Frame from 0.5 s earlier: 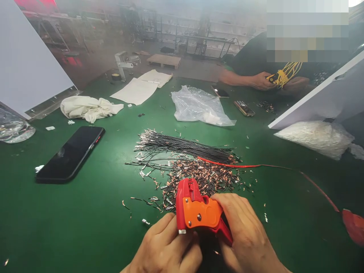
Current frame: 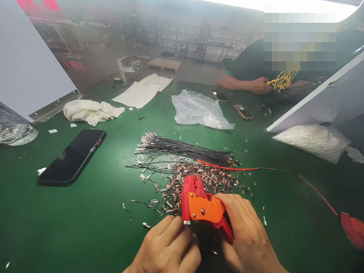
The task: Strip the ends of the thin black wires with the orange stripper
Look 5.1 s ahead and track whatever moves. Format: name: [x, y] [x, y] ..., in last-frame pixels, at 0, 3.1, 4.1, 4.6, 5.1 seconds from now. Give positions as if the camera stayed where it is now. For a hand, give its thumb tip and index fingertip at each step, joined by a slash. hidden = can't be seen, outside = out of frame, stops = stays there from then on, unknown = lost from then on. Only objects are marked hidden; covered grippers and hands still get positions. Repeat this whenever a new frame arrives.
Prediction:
orange and red wire stripper: [205, 208] [213, 205] [222, 212] [215, 215] [214, 214]
right hand: [225, 222]/[214, 200] [226, 218]/[219, 197] outside/[208, 244] outside/[203, 249] outside/[205, 251]

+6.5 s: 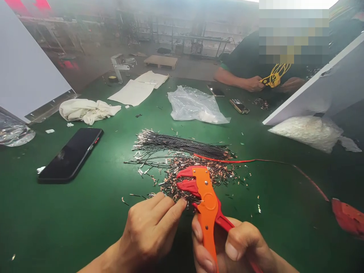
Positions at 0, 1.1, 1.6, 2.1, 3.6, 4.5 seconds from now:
orange and red wire stripper: [209, 202] [208, 212] [212, 215] [215, 220] [221, 187] [234, 192]
left hand: [174, 210]/[186, 205] [180, 219]/[190, 222] [178, 224]/[193, 218] [180, 229]/[193, 224] [175, 207]/[183, 203] [201, 237]/[199, 223]
right hand: [238, 257]/[201, 238] [218, 219]/[206, 258] [226, 240]/outside [231, 253]/outside [223, 209]/[204, 212] [213, 217]/[210, 208]

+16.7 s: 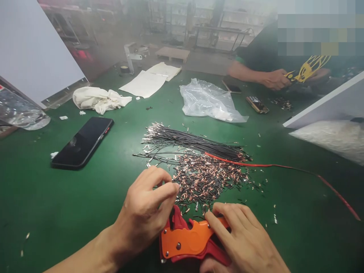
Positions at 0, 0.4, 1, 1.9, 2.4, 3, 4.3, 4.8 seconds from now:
orange and red wire stripper: [193, 240] [203, 236] [203, 236] [203, 236] [203, 236] [191, 242] [225, 207] [223, 215]
thin black wire: hidden hidden hidden hidden hidden hidden [137, 165] [160, 198]
left hand: [172, 188]/[178, 196] [184, 212]/[193, 218] [197, 226]/[202, 225] [200, 231]/[200, 234] [179, 205]/[192, 201] [163, 178]/[170, 174] [166, 167]/[162, 171] [162, 200]/[173, 200]
right hand: [198, 264]/[206, 217] [218, 235]/[216, 212] [218, 221]/[210, 226] [223, 213]/[218, 223] [218, 206]/[211, 208] outside/[203, 220] outside/[205, 224] unknown

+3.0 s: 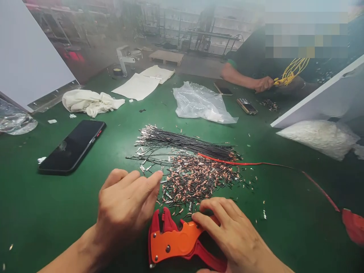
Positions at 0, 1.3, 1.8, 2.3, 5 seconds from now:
orange and red wire stripper: [183, 241] [213, 204] [211, 211] [209, 220] [212, 219]
thin black wire: hidden [129, 167] [151, 199] [154, 224] [183, 254]
left hand: [156, 179]/[163, 175] [157, 168]/[154, 172] [153, 200]/[164, 199] [158, 202]/[168, 204] [180, 230]/[189, 230]
right hand: [193, 272]/[196, 219] outside/[197, 222] unknown

